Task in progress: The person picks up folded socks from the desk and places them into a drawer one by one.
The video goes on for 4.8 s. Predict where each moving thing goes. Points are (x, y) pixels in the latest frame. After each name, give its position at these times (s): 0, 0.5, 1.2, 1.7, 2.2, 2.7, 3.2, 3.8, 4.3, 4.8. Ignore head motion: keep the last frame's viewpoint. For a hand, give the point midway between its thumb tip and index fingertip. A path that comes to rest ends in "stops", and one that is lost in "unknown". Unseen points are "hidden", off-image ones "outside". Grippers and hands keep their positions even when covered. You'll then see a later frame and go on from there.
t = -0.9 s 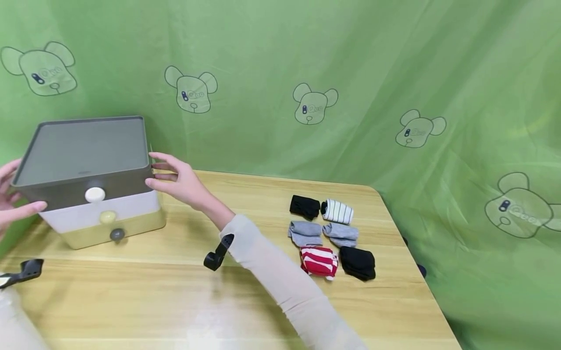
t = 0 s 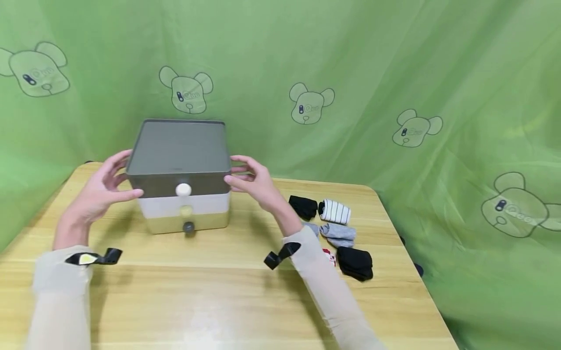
three-tier plastic drawer unit: (182, 171) (222, 167) (241, 166) stops
dark gray drawer with white knob: (182, 184) (222, 178) (240, 177) (243, 177) (243, 177) (243, 177) (242, 176) (243, 177) (241, 187) (241, 197)
white drawer with yellow knob: (185, 206) (222, 197) (239, 196) (240, 198) (228, 203) (228, 203) (228, 203) (228, 203) (228, 203) hidden
left hand: (153, 173) (197, 164) (217, 162) (220, 162) (216, 147) (218, 141) stops
right hand: (243, 168) (279, 166) (297, 168) (301, 168) (292, 174) (261, 189) (255, 182) (256, 182) (254, 196) (253, 216)

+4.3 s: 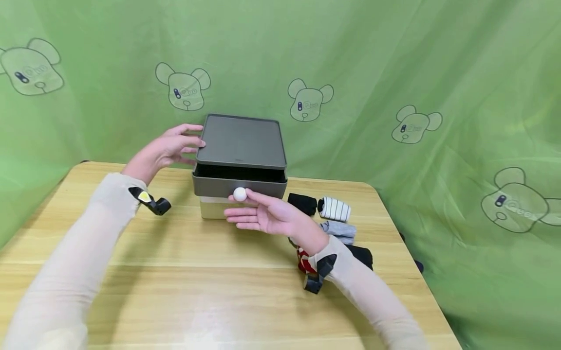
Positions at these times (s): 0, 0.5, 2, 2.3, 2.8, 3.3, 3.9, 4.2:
dark gray drawer with white knob: (239, 185) (239, 195) (238, 207) stops
red and white striped folded socks: (306, 261) (306, 261) (306, 261) (306, 261) (318, 260) (318, 265) (331, 237) (340, 199)
right hand: (253, 194) (252, 214) (309, 222) (324, 235) (328, 254) (330, 261) (342, 234) (350, 204)

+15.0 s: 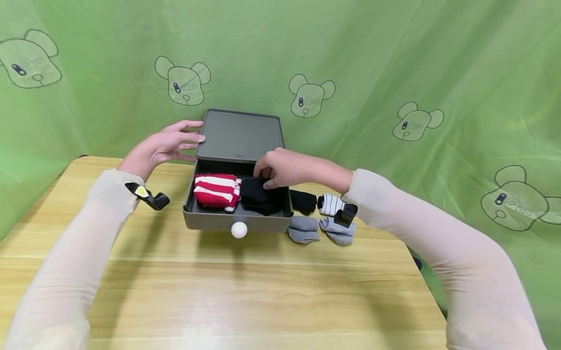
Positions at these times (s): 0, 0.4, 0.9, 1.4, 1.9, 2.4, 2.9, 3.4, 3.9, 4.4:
dark gray drawer with white knob: (238, 213) (238, 213) (238, 213) (238, 212) (239, 208) (238, 192) (240, 180) (241, 170) stops
right hand: (274, 182) (264, 182) (258, 256) (244, 245) (244, 236) (246, 214) (250, 197) (251, 186) (252, 189) (256, 199)

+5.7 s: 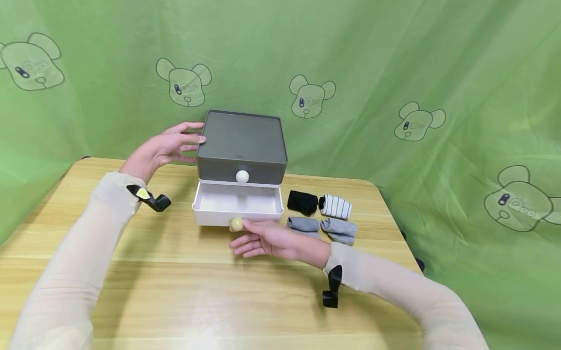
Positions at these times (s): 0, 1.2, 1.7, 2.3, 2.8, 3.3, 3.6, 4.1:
white drawer with yellow knob: (238, 207) (236, 222) stops
right hand: (251, 226) (249, 263) (262, 242) (309, 200) (315, 216) (314, 224) (314, 225) (311, 228)

